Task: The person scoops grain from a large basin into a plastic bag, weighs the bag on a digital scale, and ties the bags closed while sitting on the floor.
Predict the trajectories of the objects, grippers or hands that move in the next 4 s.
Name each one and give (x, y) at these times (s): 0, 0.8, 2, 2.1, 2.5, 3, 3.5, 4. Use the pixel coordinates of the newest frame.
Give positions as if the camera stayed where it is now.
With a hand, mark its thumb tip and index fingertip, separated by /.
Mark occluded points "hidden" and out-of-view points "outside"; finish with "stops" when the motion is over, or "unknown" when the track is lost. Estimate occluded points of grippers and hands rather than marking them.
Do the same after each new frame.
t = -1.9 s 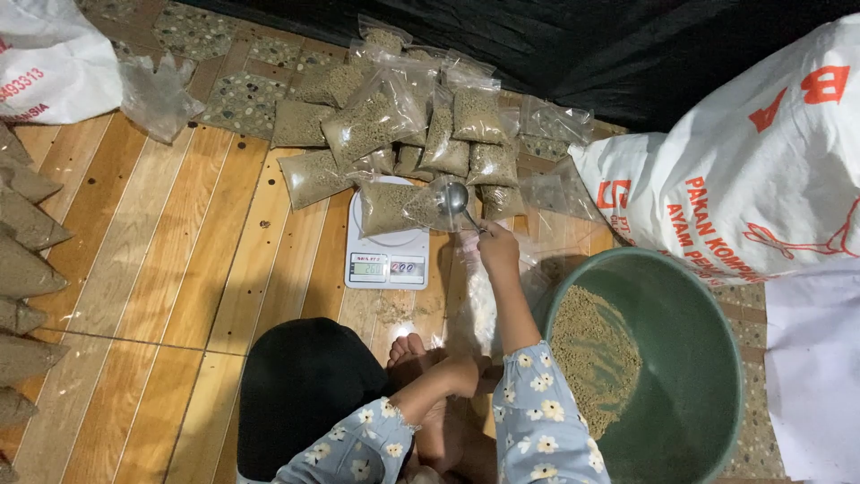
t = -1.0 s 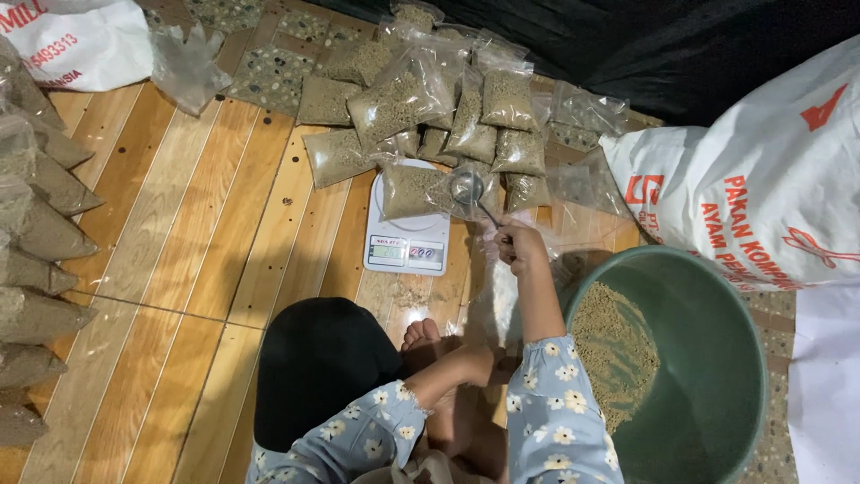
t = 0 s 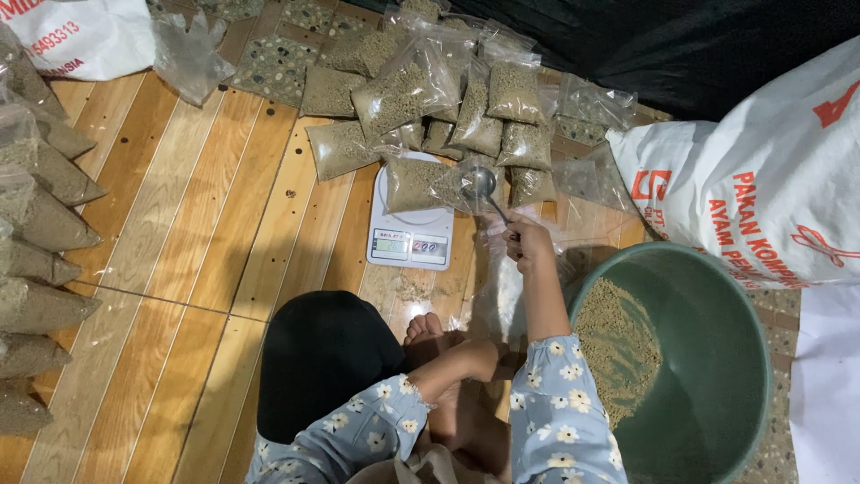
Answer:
metal spoon: (489, 196) (514, 197) (531, 198) (533, 198) (617, 267) (598, 265) (512, 196) (492, 187)
left hand: (488, 367)/(483, 374) (493, 365)/(483, 376) (493, 364)/(485, 376) (492, 365)/(485, 376) (510, 368)/(497, 363) (505, 372)/(494, 366) (493, 363)/(486, 364) (490, 361)/(482, 373)
right hand: (513, 225)/(505, 210) (531, 228)/(525, 214) (542, 227)/(549, 227) (547, 235)/(551, 233) (623, 321)/(622, 294) (605, 325)/(606, 294) (532, 227)/(524, 212) (515, 218)/(505, 205)

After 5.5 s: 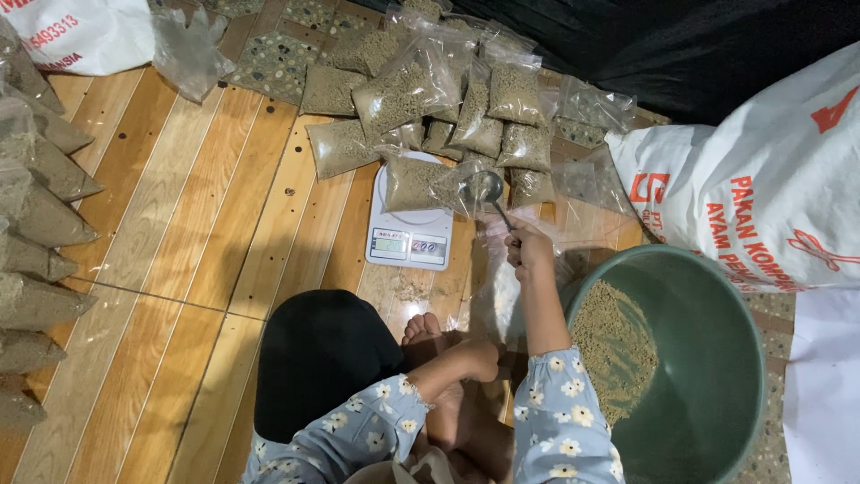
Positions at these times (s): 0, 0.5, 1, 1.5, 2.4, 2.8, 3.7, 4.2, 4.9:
metal spoon: (494, 200) (519, 210) (559, 222) (615, 329) (526, 217) (501, 200) (477, 198) (505, 201) (580, 241)
left hand: (489, 367)/(481, 378) (494, 365)/(486, 372) (513, 374)/(500, 357) (507, 367)/(486, 369) (497, 372)/(486, 370) (492, 364)/(484, 370) (486, 359)/(480, 369) (486, 358)/(479, 365) (506, 369)/(493, 363)
right hand: (518, 230)/(509, 217) (537, 240)/(530, 227) (575, 261)/(571, 243) (633, 367)/(622, 348) (543, 260)/(539, 239) (521, 235)/(514, 218) (502, 226)/(494, 209) (524, 231)/(515, 216) (589, 289)/(586, 267)

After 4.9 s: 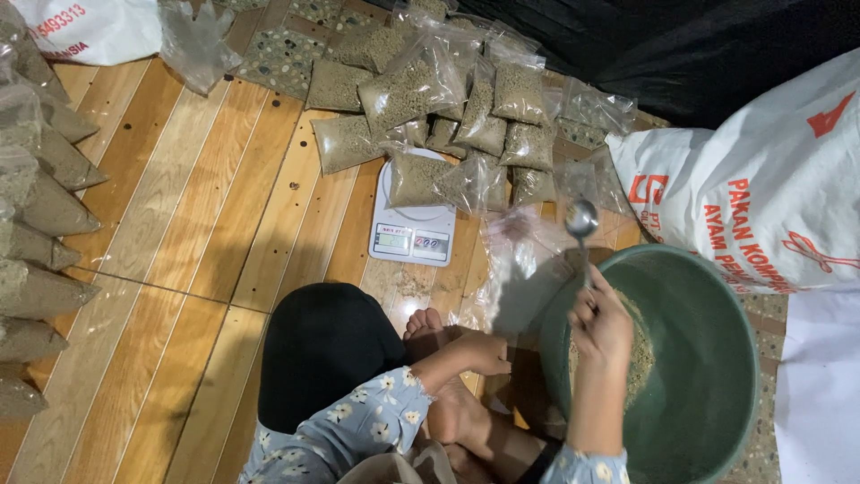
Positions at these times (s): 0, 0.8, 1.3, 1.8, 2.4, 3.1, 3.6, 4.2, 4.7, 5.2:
metal spoon: (583, 242) (571, 345) (572, 360) stops
clear plastic bag filled with grain: (430, 181) (430, 181) (430, 181) (415, 170) (519, 339) (521, 381) (519, 432) (522, 455) (513, 440) (505, 431)
left hand: (508, 369)/(495, 363) (499, 371)/(480, 374) (496, 367)/(492, 365) (499, 363)/(491, 349) (478, 365)/(472, 356) (491, 370)/(503, 338) (507, 405)/(509, 401) (516, 435)/(516, 432) (499, 414)/(503, 409) (503, 418)/(505, 413)
right hand: (593, 290)/(590, 268) (585, 358)/(599, 333) (482, 218)/(488, 220) (457, 176)/(455, 184) (561, 350)/(563, 345) (572, 431)/(567, 413) (562, 474)/(564, 464) (520, 479)/(550, 458) (537, 481)/(542, 479) (510, 454)/(538, 424)

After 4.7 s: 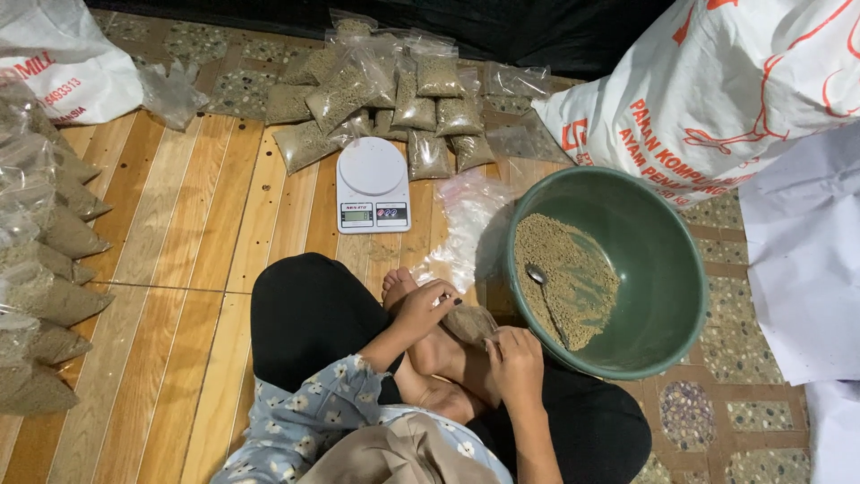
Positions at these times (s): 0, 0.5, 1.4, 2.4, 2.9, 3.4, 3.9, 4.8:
clear plastic bag filled with grain: (470, 324) (464, 320) (453, 312) (469, 321) (470, 318) (469, 319) (463, 320) (461, 320)
right hand: (490, 343)/(493, 340) (466, 331)/(483, 299) (463, 303)/(464, 300) (500, 336)/(503, 331) (506, 333)/(508, 329) (504, 332)/(502, 334) (491, 330)/(492, 332) (479, 323)/(479, 323)

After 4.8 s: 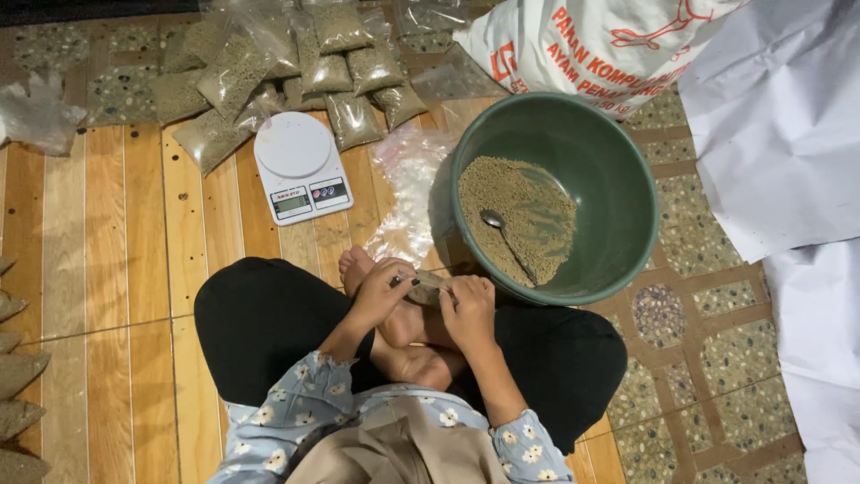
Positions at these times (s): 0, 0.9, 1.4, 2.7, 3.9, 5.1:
clear plastic bag filled with grain: (426, 289) (420, 298) (421, 292) (429, 293) (428, 289) (423, 267)
left hand: (416, 280)/(415, 278) (424, 286)/(420, 284) (423, 283)/(417, 280) (418, 281)/(416, 278) (418, 282)/(422, 274) (408, 260)/(416, 255)
right hand: (442, 289)/(442, 289) (430, 288)/(430, 288) (436, 287)/(436, 289) (457, 299)/(467, 305) (460, 301)/(461, 294) (413, 289)/(418, 258)

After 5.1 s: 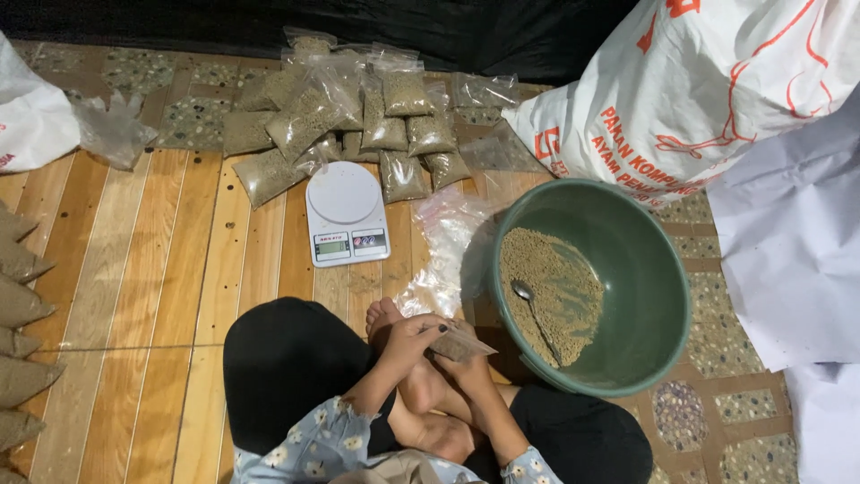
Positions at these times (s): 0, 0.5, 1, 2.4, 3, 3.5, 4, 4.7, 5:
clear plastic bag filled with grain: (458, 344) (429, 172) (427, 165) (436, 185) stops
empty clear plastic bag: hidden hidden hidden (422, 286) (420, 305) (455, 330) (461, 336) (469, 343) (468, 349)
left hand: (440, 330)/(447, 325) (400, 292)/(419, 292) (406, 294)/(424, 297) (411, 290)/(407, 307) (416, 298)/(416, 301) (424, 322)/(434, 311) (441, 328)/(455, 320) (455, 335)/(455, 328) (455, 338)/(455, 332)
right hand: (437, 357)/(446, 326) (428, 209)/(445, 190) (431, 188)/(448, 168) (423, 306)/(421, 294) (444, 346)/(438, 337) (487, 340)/(489, 321) (481, 336)/(490, 335) (482, 343)/(496, 332) (479, 343)/(495, 341)

